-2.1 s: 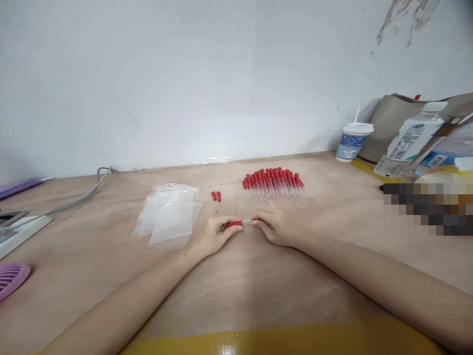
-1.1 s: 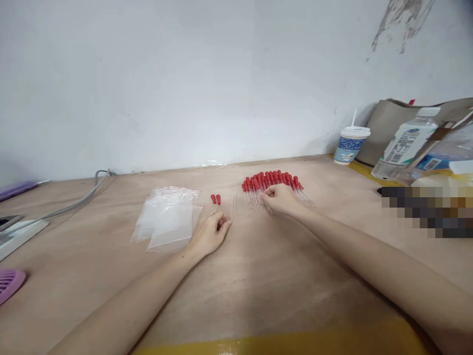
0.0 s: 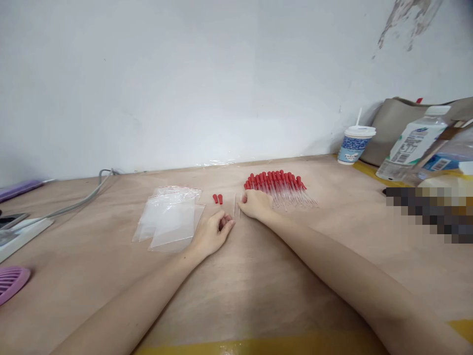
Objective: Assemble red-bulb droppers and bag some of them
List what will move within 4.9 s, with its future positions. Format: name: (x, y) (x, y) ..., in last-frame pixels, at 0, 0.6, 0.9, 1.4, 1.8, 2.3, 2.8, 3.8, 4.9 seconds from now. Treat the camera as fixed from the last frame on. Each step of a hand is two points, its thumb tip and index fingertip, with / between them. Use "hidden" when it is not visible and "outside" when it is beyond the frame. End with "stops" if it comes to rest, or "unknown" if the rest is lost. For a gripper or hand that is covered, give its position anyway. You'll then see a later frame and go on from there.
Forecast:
red rubber bulb: (215, 198) (215, 198) (216, 197) (235, 219) (236, 221) (239, 230) (238, 228) (237, 228) (260, 180)
clear dropper tube: (239, 205) (263, 221) (261, 222) (254, 216) (251, 222) (252, 230) (252, 226) (250, 226) hidden
left hand: (231, 220)/(230, 223) (213, 197)/(217, 198) (213, 196)/(215, 198) (236, 222)/(239, 220) (240, 226)/(240, 224) (242, 232)/(246, 234) (245, 231)/(247, 227) (244, 232)/(247, 227) (229, 223)/(229, 217)
right hand: (242, 202)/(244, 204) (265, 222)/(266, 223) (265, 222)/(267, 224) (264, 217)/(258, 218) (260, 225)/(254, 226) (257, 229)/(256, 235) (257, 226)/(257, 228) (252, 224)/(254, 233) (256, 183)/(262, 192)

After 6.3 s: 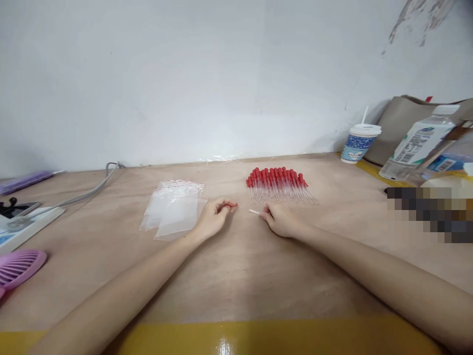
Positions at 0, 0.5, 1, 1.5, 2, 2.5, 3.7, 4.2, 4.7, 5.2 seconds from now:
red rubber bulb: (231, 205) (234, 210) (236, 212) (237, 215) (236, 215) (238, 219) (281, 180) hidden hidden hidden
clear dropper tube: (257, 212) (256, 209) (251, 213) (250, 217) (251, 213) (252, 218) (283, 196) hidden hidden hidden
left hand: (233, 206)/(233, 203) (238, 214)/(239, 208) (240, 215)/(242, 214) (241, 218)/(243, 218) (241, 219)/(243, 215) (243, 223)/(245, 221) (238, 220)/(237, 207) (238, 220)/(237, 208) (240, 224)/(238, 208) (228, 224)/(232, 216)
right hand: (261, 213)/(265, 216) (257, 213)/(254, 214) (255, 214)/(254, 219) (254, 217)/(253, 222) (257, 213)/(254, 213) (258, 217)/(257, 221) (280, 184)/(281, 192) (269, 178)/(276, 188) (266, 230)/(255, 217) (268, 236)/(255, 217)

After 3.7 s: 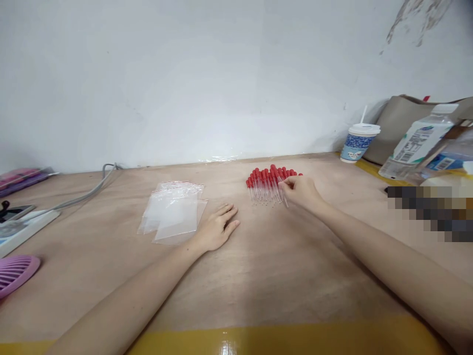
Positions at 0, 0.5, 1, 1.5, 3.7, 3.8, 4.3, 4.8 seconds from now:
clear zip bag: (177, 219) (177, 219) (177, 219) (177, 219) (257, 231) stops
red-bulb dropper: hidden hidden hidden hidden hidden hidden (275, 175) (296, 193)
left hand: (238, 222)/(237, 209) (238, 222)/(237, 209) (241, 225)/(238, 209) (229, 226)/(232, 218) (236, 242)/(245, 230) stops
right hand: (280, 185)/(281, 192) (269, 179)/(276, 189) (267, 232)/(256, 218) (269, 237)/(256, 218) unknown

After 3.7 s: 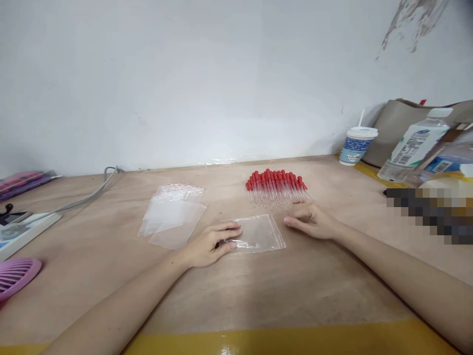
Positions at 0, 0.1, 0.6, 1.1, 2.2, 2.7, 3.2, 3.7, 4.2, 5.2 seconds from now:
red-bulb dropper: hidden hidden (274, 178) (294, 196) (258, 231) (258, 232) (255, 238) stops
red-bulb dropper: hidden hidden hidden hidden hidden hidden hidden hidden (267, 182) (279, 218)
left hand: (235, 244)/(245, 232) (235, 244)/(245, 232) (238, 247)/(247, 231) (238, 246)/(245, 230) (243, 245)/(248, 224) (240, 240)/(246, 223) (236, 243)/(244, 233) (237, 244)/(244, 233) (237, 244)/(244, 233) (238, 243)/(239, 218)

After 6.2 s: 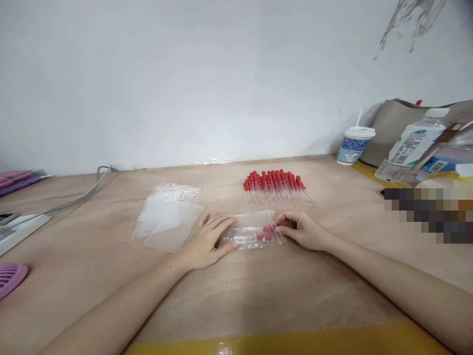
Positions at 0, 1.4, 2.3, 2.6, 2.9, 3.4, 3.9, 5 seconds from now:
red-bulb dropper: (262, 230) (254, 235) stops
red-bulb dropper: hidden (266, 176) (288, 211) (273, 225) (264, 229) (254, 229) stops
red-bulb dropper: hidden hidden hidden hidden hidden hidden (283, 182) (298, 202)
left hand: (236, 244)/(238, 221) (234, 243)/(242, 230) unknown
right hand: (276, 229)/(275, 228) (264, 169)/(262, 170) (300, 202)/(302, 202) (281, 223)/(281, 223) (275, 224)/(273, 225) (275, 225)/(269, 227) (277, 175)/(275, 175) (311, 191)/(314, 192)

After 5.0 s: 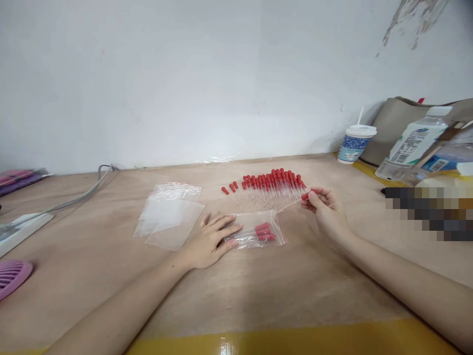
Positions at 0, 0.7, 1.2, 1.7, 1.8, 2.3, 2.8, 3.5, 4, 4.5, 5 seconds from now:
red-bulb dropper: (298, 201) (290, 213) (272, 220) (253, 223) stops
red-bulb dropper: hidden hidden hidden hidden hidden hidden hidden (279, 176) (292, 175) (291, 203) (285, 210)
right hand: (311, 190)/(314, 191) (296, 201)/(302, 203) (278, 219)/(281, 217) (270, 217)/(270, 222) (272, 214)/(271, 222) (282, 206)/(283, 214) (274, 170)/(272, 169) (271, 174)/(271, 174) (295, 156)/(297, 160) (301, 191)/(300, 196) (293, 202)/(297, 203)

